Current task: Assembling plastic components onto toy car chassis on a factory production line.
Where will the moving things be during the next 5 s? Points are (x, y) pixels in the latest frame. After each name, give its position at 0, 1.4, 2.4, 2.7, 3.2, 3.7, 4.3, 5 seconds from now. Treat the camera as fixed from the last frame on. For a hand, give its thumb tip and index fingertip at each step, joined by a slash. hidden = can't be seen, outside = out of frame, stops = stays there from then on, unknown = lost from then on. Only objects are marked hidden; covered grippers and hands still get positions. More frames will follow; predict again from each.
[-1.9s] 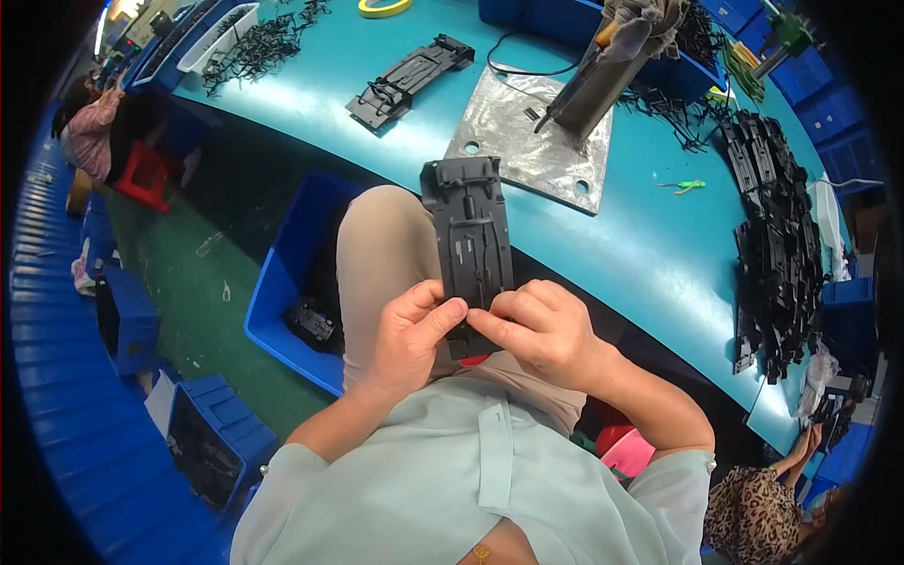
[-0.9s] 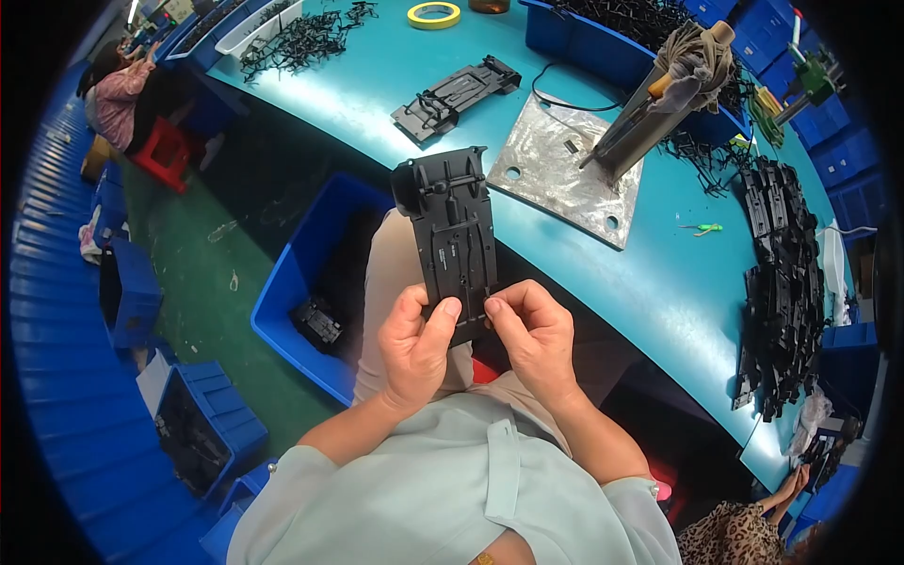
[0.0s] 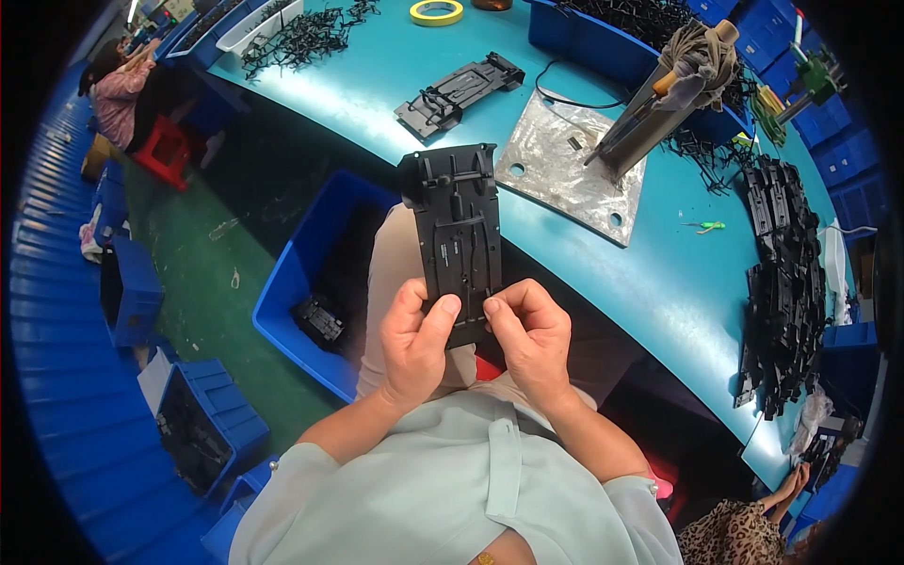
black toy car chassis: (456, 244) (545, 299) (594, 254) (594, 234) (591, 204) (595, 195) stops
left hand: (450, 301)/(451, 299) (480, 316)/(496, 280) (522, 229)/(530, 233) (522, 206)/(529, 219) (520, 163)/(537, 178) (525, 146)/(540, 164) (529, 142)/(542, 162) (531, 142)/(544, 160)
right hand: (490, 304)/(494, 313) (483, 336)/(501, 290) (591, 275)/(567, 254) (590, 253)/(572, 234) (586, 221)/(566, 214) (593, 213)/(579, 182) stops

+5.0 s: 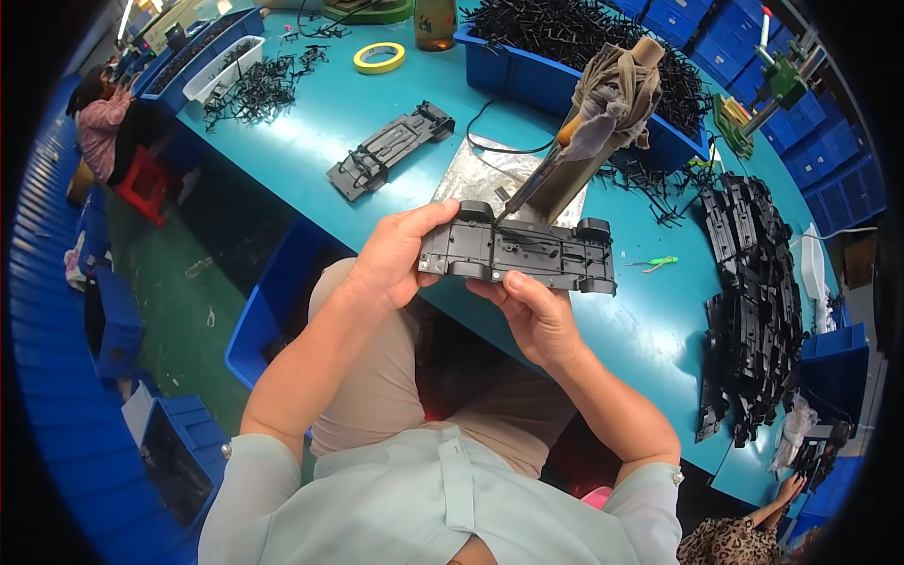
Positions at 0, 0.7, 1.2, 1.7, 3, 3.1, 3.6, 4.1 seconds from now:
black toy car chassis: (517, 250) (515, 250) (514, 251) (514, 251) (513, 245) (512, 244) (508, 239) (507, 231)
right hand: (511, 275)/(501, 237) (510, 271)/(501, 235) (510, 273)/(502, 236) (510, 274)/(501, 236) (511, 266)/(502, 233) (514, 264)/(499, 233) (508, 259)/(497, 234) (513, 251)/(497, 229)

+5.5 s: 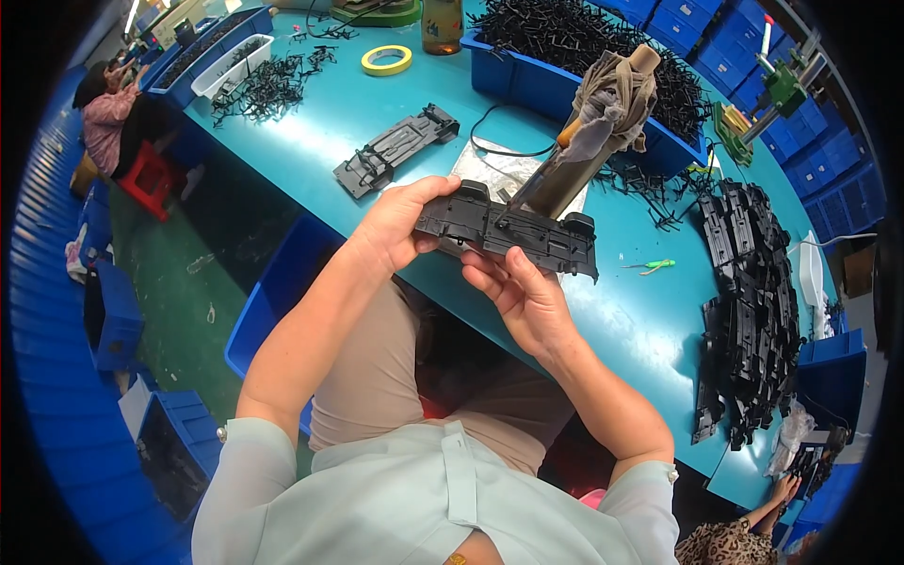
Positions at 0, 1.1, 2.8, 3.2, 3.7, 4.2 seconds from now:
left hand: (452, 174)/(458, 186) (452, 172)/(459, 187) (466, 173)/(471, 189) stops

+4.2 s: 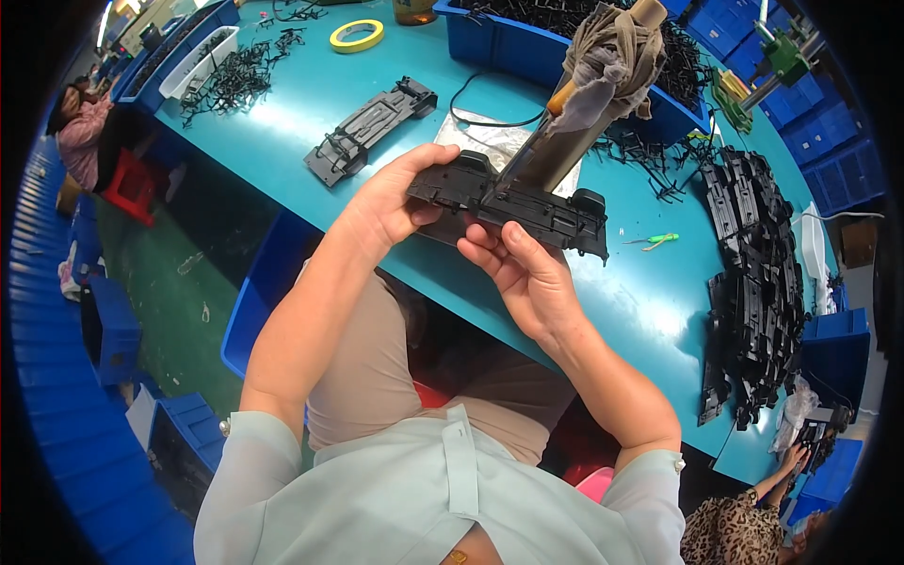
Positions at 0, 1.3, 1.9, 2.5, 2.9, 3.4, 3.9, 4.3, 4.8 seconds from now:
black toy car chassis: (508, 205) (516, 209) (497, 250) (399, 356) (359, 377) (385, 406) (392, 409) (379, 361) (413, 365)
left hand: (450, 145)/(454, 160) (464, 153)/(467, 164) (433, 207)/(445, 230) (318, 297)/(342, 261) (314, 312)/(323, 308) (358, 357)/(362, 357) (364, 363)/(370, 361) (344, 333)/(344, 325) (380, 318)/(382, 286)

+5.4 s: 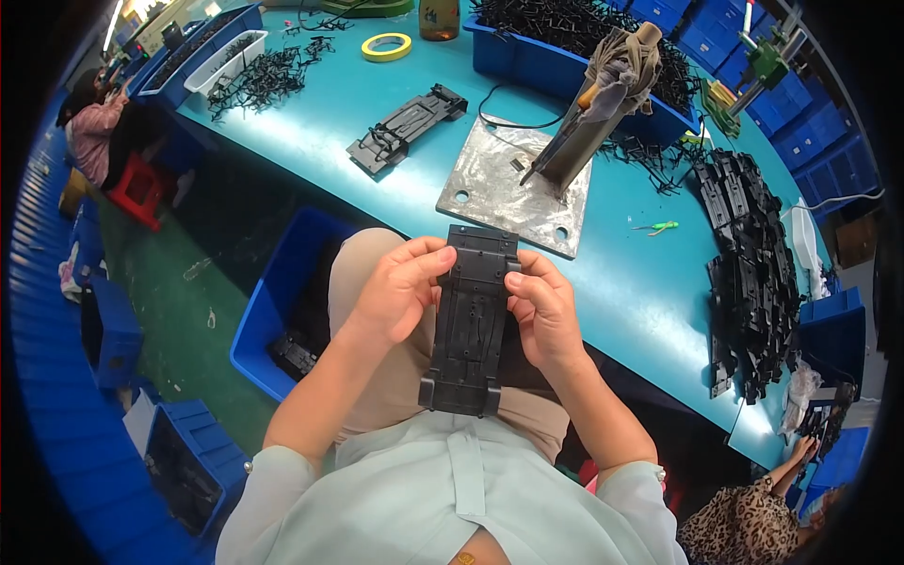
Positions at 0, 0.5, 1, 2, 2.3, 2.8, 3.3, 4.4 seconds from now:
black toy car chassis: (470, 321) (476, 286) (485, 268) (473, 262) (474, 262) (470, 261) (469, 262) (485, 268)
left hand: (445, 246)/(454, 249) (481, 198)/(494, 211) (495, 183)/(512, 198) (489, 173)/(518, 192) (491, 171)/(518, 189) (489, 166)/(517, 191) (487, 165)/(514, 190) (462, 180)/(476, 191)
right hand: (510, 274)/(501, 255) (535, 242)/(527, 238) (547, 235)/(541, 223) (545, 230)/(543, 220) (544, 229)/(545, 221) (546, 231)/(540, 217) (545, 233)/(540, 220) (534, 217)/(520, 207)

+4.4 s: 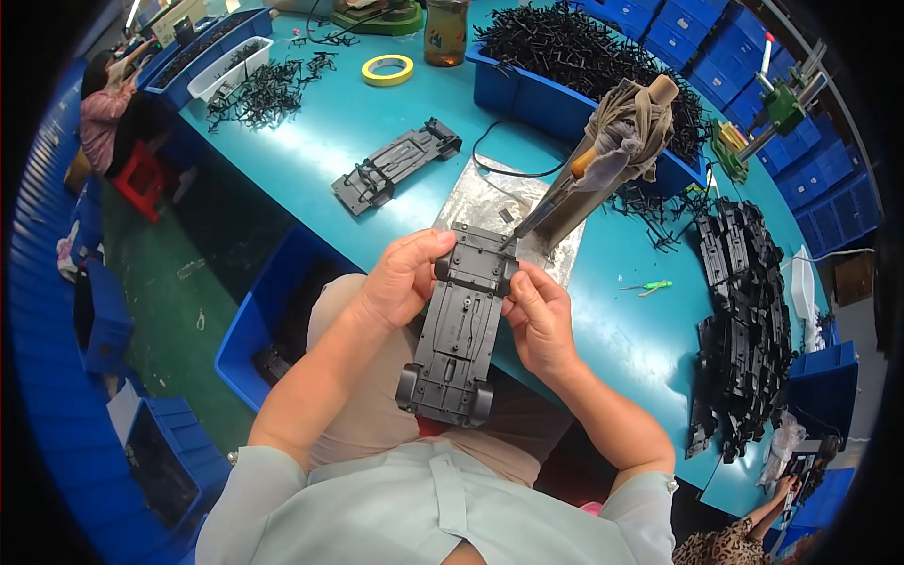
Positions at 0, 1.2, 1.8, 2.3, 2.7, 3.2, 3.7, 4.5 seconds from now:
black toy car chassis: (460, 323) (467, 331) (468, 330) (468, 328) (469, 329) (460, 331) (452, 360) (461, 387)
left hand: (444, 231)/(459, 242) (439, 231)/(466, 241) (435, 226)/(468, 240) (431, 225)/(464, 240) (435, 226)/(467, 240) (444, 243)/(457, 250) (455, 291)/(449, 305) (454, 313)/(460, 315)
right hand: (517, 275)/(504, 260) (521, 272)/(506, 263) (522, 268)/(506, 267) (524, 268)/(508, 267) (526, 270)/(507, 266) (513, 278)/(499, 269) (492, 308)/(493, 312) (485, 320)/(490, 324)

